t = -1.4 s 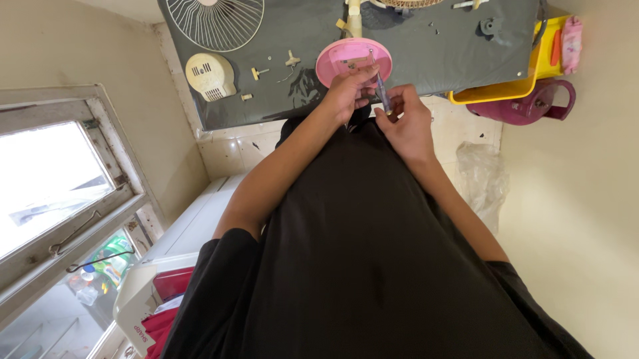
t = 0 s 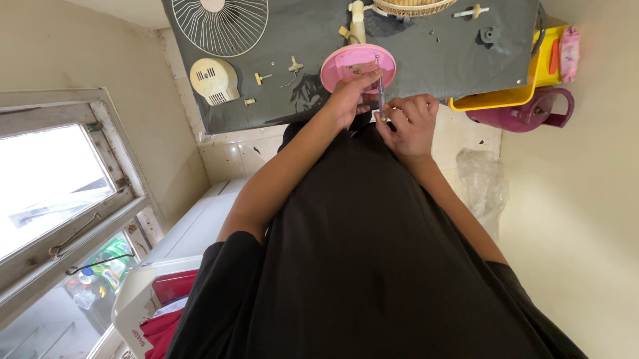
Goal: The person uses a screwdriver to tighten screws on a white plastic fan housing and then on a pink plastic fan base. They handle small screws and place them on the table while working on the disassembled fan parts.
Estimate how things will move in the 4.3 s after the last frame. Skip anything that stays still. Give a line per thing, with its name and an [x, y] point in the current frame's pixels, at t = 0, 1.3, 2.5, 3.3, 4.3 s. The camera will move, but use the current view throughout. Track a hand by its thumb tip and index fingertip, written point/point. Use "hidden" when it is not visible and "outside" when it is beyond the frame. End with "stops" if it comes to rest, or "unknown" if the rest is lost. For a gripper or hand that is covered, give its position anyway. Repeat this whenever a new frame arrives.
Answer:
right hand: [377, 114]/[385, 110] [378, 111]/[384, 103] [379, 113]/[381, 100] [378, 109]/[387, 99] [378, 109]/[386, 96]

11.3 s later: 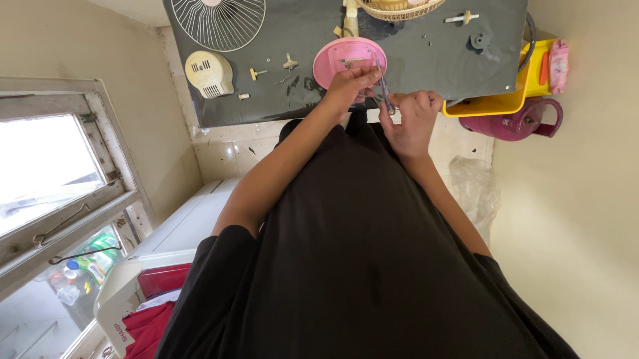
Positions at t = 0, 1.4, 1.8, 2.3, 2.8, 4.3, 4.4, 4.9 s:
blue-handled screwdriver: [383, 86] outside outside outside outside [386, 26] [391, 32] [397, 60]
small metal screw: hidden hidden hidden hidden hidden [339, 33] [343, 40] [352, 65]
left hand: [377, 74]/[380, 74] [294, 48]/[293, 32] [289, 5]/outside outside outside [332, 34]/[333, 28] [338, 40]/[339, 34] [343, 67]/[347, 63]
right hand: [383, 104]/[391, 98] outside outside outside outside [410, 32]/[409, 17] [414, 38]/[415, 23] [419, 68]/[418, 55]

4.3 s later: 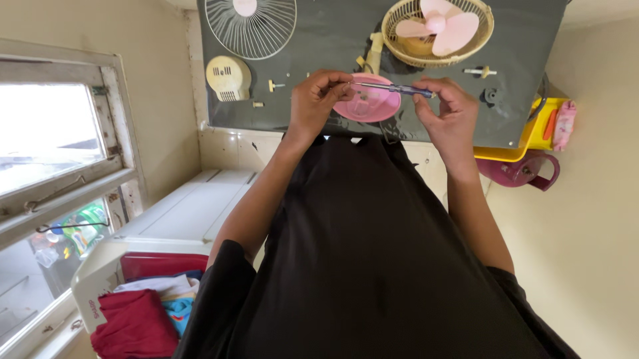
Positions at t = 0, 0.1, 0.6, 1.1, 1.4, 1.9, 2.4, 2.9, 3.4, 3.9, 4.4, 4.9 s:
blue-handled screwdriver: [395, 89] [399, 95] [399, 121] [357, 140] [346, 144] [355, 144] [360, 131] [360, 123] [355, 118] stops
small metal screw: [351, 84] [355, 90] [359, 113] [332, 113] [329, 109] [341, 109] [356, 102] [357, 95] [354, 92] hidden hidden hidden
left hand: [345, 83]/[347, 78] [349, 90]/[352, 84] [351, 114]/[355, 109] [324, 111]/[329, 104] [323, 107]/[332, 107] [334, 106]/[342, 105] [353, 95]/[358, 99] [353, 89]/[358, 95] [353, 85]/[351, 95] [350, 88]/[355, 98] [345, 89]/[349, 96] [345, 86]/[352, 93]
right hand: [416, 98]/[417, 86] [418, 105]/[421, 93] [419, 132]/[419, 121] [366, 157]/[373, 149] [351, 163]/[358, 160] [359, 161]/[367, 160] [360, 150]/[369, 152] [359, 143]/[367, 144] [354, 137]/[362, 140] [354, 132]/[362, 136] [356, 133]/[364, 138] [356, 137]/[363, 142]

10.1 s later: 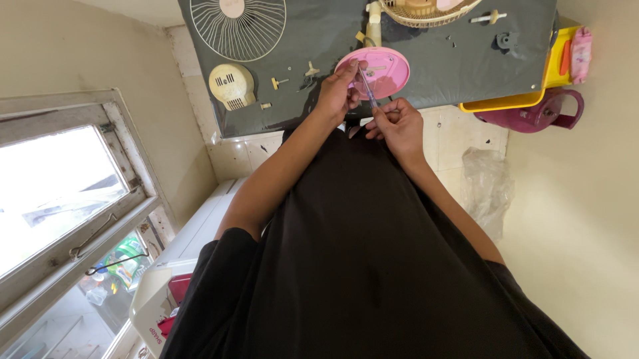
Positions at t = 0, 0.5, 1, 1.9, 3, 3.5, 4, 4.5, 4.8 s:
left hand: [353, 62]/[366, 66] [353, 64]/[367, 71] [346, 63]/[335, 43] [356, 70]/[353, 57] stops
right hand: [376, 109]/[382, 113] [375, 105]/[380, 110] [376, 104]/[381, 110] [374, 109]/[379, 98] [376, 107]/[377, 101] [375, 109]/[384, 98] [384, 96]/[387, 92] [378, 100]/[388, 93] [379, 100]/[386, 97]

